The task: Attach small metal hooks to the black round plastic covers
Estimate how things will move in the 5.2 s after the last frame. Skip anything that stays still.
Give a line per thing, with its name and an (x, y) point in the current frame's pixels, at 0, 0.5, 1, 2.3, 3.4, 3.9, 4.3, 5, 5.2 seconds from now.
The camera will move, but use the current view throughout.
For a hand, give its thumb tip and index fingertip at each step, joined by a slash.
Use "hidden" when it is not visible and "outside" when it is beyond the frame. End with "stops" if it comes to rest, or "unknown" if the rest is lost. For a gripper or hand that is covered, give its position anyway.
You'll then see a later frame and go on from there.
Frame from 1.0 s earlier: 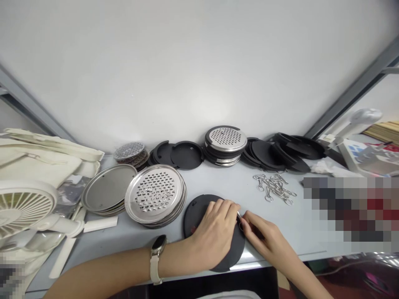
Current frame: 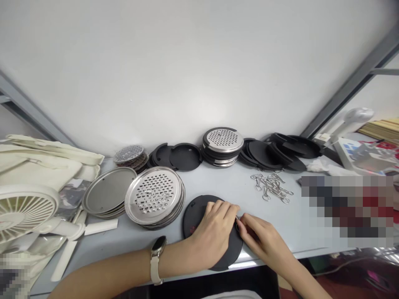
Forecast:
left hand: (231, 222)/(239, 219) (230, 223)/(241, 218) (229, 220)/(238, 218) (228, 218)/(237, 210) (229, 217)/(234, 208) (230, 218)/(235, 210) stops

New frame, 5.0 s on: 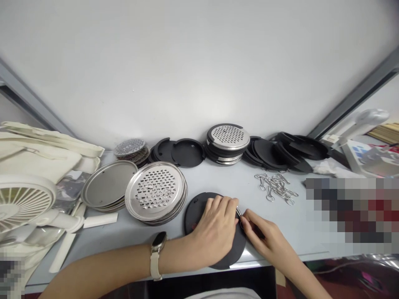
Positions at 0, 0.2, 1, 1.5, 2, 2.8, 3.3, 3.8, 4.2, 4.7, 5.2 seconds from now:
left hand: (234, 217)/(240, 209) (235, 218)/(241, 211) (234, 219)/(241, 217) (230, 223)/(239, 222) (232, 222)/(242, 216) (233, 222)/(243, 219) (233, 224)/(241, 219) (230, 228)/(245, 219) (232, 230)/(236, 224) (231, 228)/(237, 226) (233, 228)/(236, 222)

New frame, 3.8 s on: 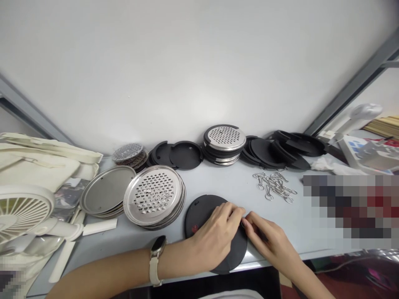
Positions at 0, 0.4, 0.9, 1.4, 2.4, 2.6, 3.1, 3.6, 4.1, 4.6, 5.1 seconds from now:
left hand: (229, 230)/(243, 221) (231, 231)/(235, 226) (230, 230)/(237, 227) (232, 230)/(235, 223) (235, 224)/(242, 222) (236, 224)/(243, 218) (235, 222)/(243, 219) (233, 222)/(243, 220) (234, 222)/(243, 220) (235, 224)/(244, 222) (235, 220)/(241, 216)

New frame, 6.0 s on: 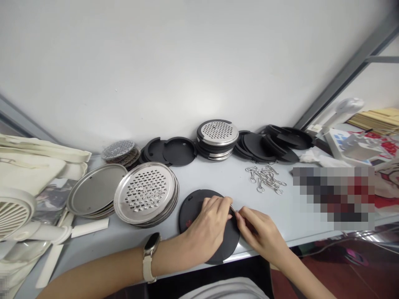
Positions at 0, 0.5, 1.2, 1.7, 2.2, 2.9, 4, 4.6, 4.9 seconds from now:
left hand: (227, 215)/(234, 209) (227, 215)/(234, 211) (225, 214)/(238, 209) (226, 215)/(236, 208) (225, 215)/(236, 204) (224, 215)/(237, 198) (226, 219)/(233, 205) (226, 221)/(231, 208) (225, 219)/(232, 210)
right hand: (238, 216)/(245, 229) (238, 212)/(243, 224) (235, 209)/(237, 222) (235, 206)/(238, 223) (234, 207)/(237, 223) (234, 208)/(238, 224) (235, 210)/(248, 225) (236, 211)/(252, 224) (240, 207)/(255, 222)

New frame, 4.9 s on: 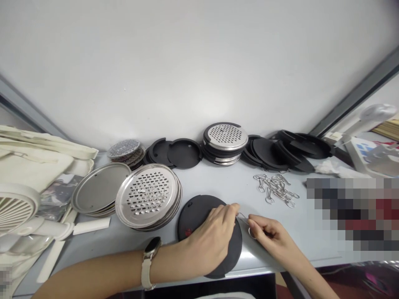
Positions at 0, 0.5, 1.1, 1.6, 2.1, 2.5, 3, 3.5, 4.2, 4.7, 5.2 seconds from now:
small metal hook: (246, 222) (239, 222) (239, 222) (241, 218) (230, 216) (235, 220) (230, 217) (232, 217) stops
left hand: (230, 232)/(237, 222) (228, 228)/(239, 216) (232, 228)/(243, 228) (232, 228)/(226, 222) (227, 232)/(220, 229) (228, 232)/(219, 229) (227, 231)/(220, 229) (228, 229)/(227, 222) (228, 228)/(233, 214) stops
right hand: (246, 219)/(263, 237) (241, 219)/(250, 235) (242, 226)/(249, 237) (243, 220)/(248, 229) (232, 218)/(241, 228) (236, 222)/(243, 230) (231, 217)/(238, 226) (234, 218)/(244, 232) (236, 218)/(239, 232) (236, 219)/(240, 232) (236, 218)/(236, 229)

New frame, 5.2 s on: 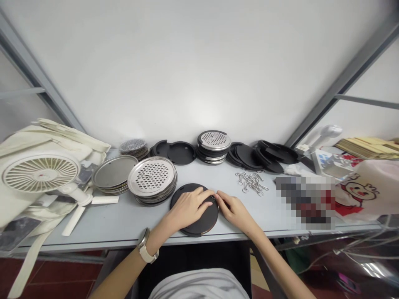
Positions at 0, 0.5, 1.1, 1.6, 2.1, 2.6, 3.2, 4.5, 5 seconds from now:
left hand: (210, 203)/(214, 194) (208, 204)/(208, 199) (208, 203)/(208, 202) (208, 204)/(207, 202) (209, 203)/(217, 196) (210, 204)/(216, 197) (210, 204)/(216, 196) (209, 204)/(215, 197) (209, 203)/(218, 196)

